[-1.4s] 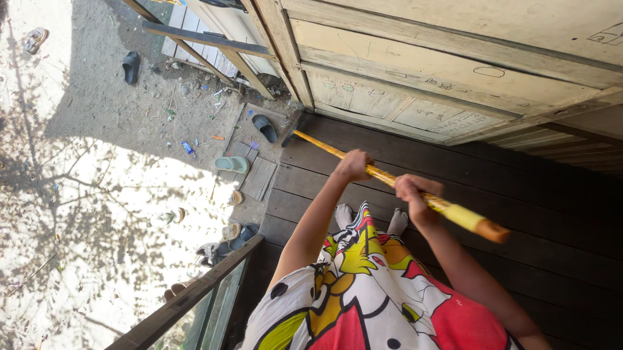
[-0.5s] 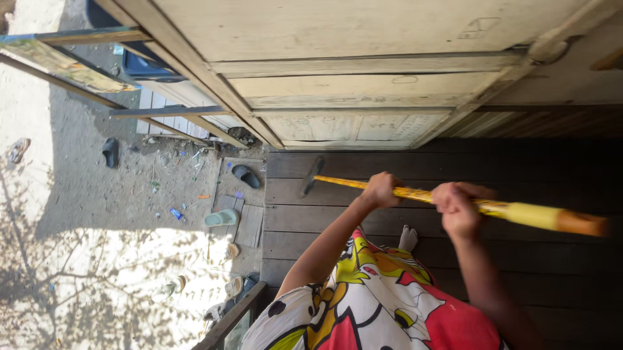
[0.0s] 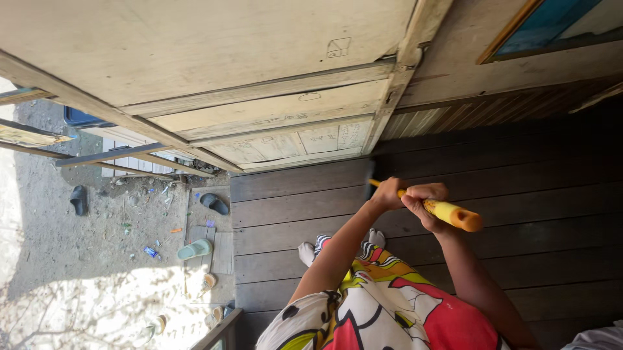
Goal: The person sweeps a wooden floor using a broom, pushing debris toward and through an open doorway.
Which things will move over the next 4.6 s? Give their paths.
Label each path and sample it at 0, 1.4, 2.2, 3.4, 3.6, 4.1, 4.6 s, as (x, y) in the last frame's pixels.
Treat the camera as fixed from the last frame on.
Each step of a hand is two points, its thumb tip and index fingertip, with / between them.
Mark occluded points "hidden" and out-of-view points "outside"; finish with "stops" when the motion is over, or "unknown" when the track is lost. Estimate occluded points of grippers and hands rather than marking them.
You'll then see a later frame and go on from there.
yellow-handled broom: (403, 194) (533, 180) (584, 134) (522, 137) (528, 126) (461, 147) (435, 150)
left hand: (414, 198)/(410, 191) (539, 178)/(526, 178) (581, 147)/(580, 139) (499, 149)/(497, 142) (505, 138)/(501, 131) (456, 146)/(447, 147) (426, 152)/(423, 152)
right hand: (401, 195)/(420, 205) (548, 207)/(567, 202) (587, 140)/(608, 142) (577, 107)/(578, 123) (586, 88)/(591, 108) (488, 130)/(499, 139) (469, 132)/(478, 138)

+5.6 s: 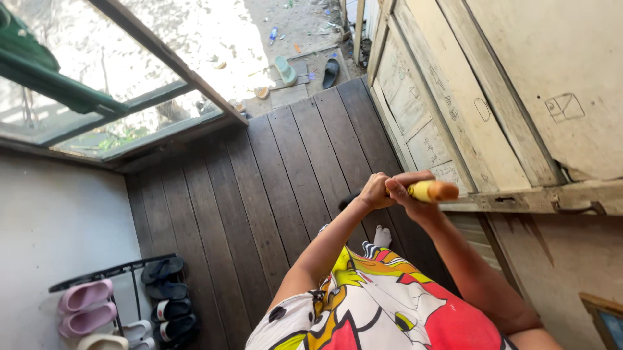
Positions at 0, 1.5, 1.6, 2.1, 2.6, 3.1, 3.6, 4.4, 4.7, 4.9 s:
yellow-handled broom: (407, 191) (326, 238) (316, 240) (286, 236) (213, 214) (205, 240) (186, 240) (224, 215) (238, 228) (227, 223)
left hand: (398, 194)/(395, 190) (342, 233)/(340, 232) (329, 231)/(329, 230) (309, 226)/(308, 226) (238, 199)/(236, 201) (232, 224)/(234, 229) (210, 233)/(206, 233) (247, 195)/(246, 208) (249, 214)/(253, 224) (251, 201)/(252, 213)
right hand: (389, 183)/(393, 192) (323, 225)/(331, 244) (314, 244)/(315, 252) (275, 240)/(284, 256) (187, 225)/(192, 227) (172, 238)/(187, 248) (165, 238)/(190, 250) (191, 211)/(214, 223) (227, 213)/(227, 219) (196, 240)/(217, 239)

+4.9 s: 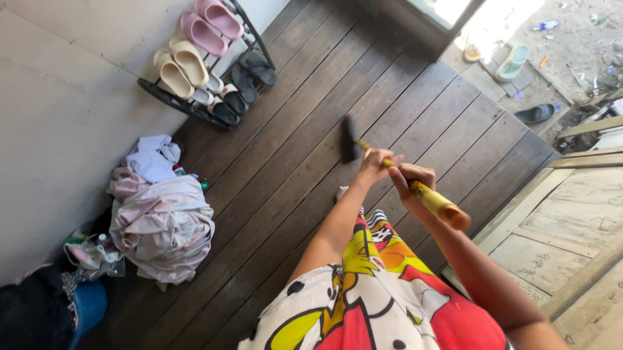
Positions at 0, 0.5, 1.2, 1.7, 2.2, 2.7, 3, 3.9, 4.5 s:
yellow-handled broom: (388, 163) (368, 135) (343, 89) (349, 78) (367, 68) (345, 31) (309, 39) (348, 32) outside
left hand: (402, 160)/(388, 166) (374, 132)/(364, 138) (353, 90)/(348, 103) (373, 87)/(369, 97) (384, 72)/(375, 82) (363, 44)/(356, 49) (332, 53)/(322, 56) (358, 56)/(357, 54) outside/(344, 1)
right hand: (394, 167)/(403, 182) (395, 126)/(392, 144) (359, 51)/(359, 83) (334, 50)/(343, 67) (369, 33)/(367, 57) outside/(347, 24) (301, 18)/(303, 38) outside/(342, 14) outside

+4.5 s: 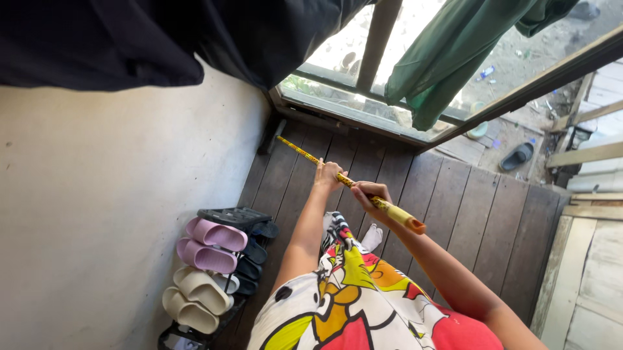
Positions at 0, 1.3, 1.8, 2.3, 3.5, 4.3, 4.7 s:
yellow-handled broom: (345, 180) (461, 145) (467, 165) (455, 168) (485, 203) (518, 266) (572, 327)
left hand: (348, 173)/(341, 178) (463, 147)/(454, 153) (477, 167)/(470, 171) (452, 172)/(444, 174) (491, 205)/(475, 196) (510, 267)/(512, 261) (547, 335)/(523, 314)
right hand: (354, 187)/(359, 196) (502, 135)/(494, 153) (467, 161)/(480, 174) (482, 167)/(478, 178) (469, 212)/(485, 229) (541, 286)/(535, 288) outside

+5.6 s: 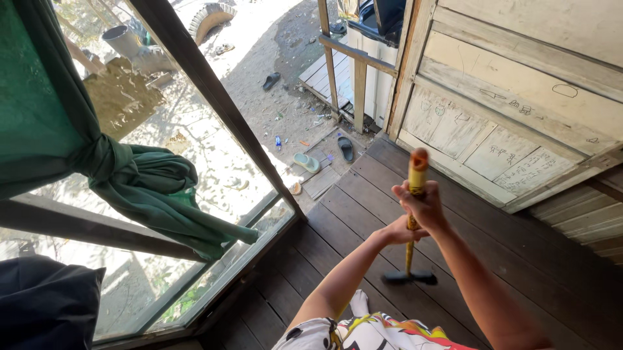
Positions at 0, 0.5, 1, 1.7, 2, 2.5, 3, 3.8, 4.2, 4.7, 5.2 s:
yellow-handled broom: (412, 224) (379, 220) (438, 238) (450, 208) (456, 223) (449, 219) (465, 227) (478, 176) (463, 166) (503, 160) (530, 161)
left hand: (430, 235)/(425, 230) (388, 217)/(384, 218) (440, 235)/(445, 219) (457, 216)/(450, 213) (467, 229)/(466, 218) (445, 222)/(448, 219) (465, 238)/(468, 227) (480, 191)/(483, 184) (455, 175)/(459, 174) (505, 179)/(510, 165) (517, 175)/(520, 171)
right hand: (400, 191)/(408, 199) (381, 242)/(400, 236) (421, 184)/(432, 194) (466, 201)/(472, 210) (448, 186)/(461, 202) (471, 215)/(473, 222) (453, 214)/(463, 224) (466, 157)/(475, 164) (490, 158)/(492, 167) (493, 140)/(499, 147) (564, 135)/(569, 152)

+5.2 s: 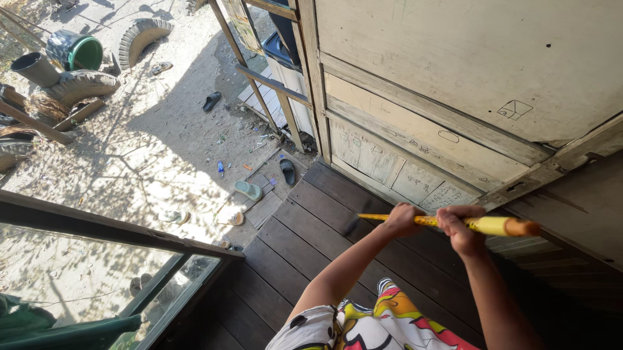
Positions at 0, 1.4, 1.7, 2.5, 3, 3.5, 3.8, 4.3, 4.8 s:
yellow-handled broom: (424, 221) (382, 197) (340, 173) (325, 165) (331, 161) (318, 157) (320, 165) (313, 155) (306, 157)
left hand: (422, 225)/(426, 220) (378, 201)/(372, 198) (344, 177)/(347, 174) (333, 169)/(331, 169) (350, 175)/(355, 163) (327, 169)/(328, 167) (338, 178)/(341, 167) (323, 169)/(326, 164) (315, 168)/(318, 159)
right hand: (440, 210)/(446, 227) (362, 188)/(368, 193) (344, 171)/(347, 178) (323, 155)/(326, 166) (310, 132)/(319, 146) (311, 141)/(314, 149) (296, 132)/(302, 141) (302, 133)/(307, 148) (277, 140)/(288, 152)

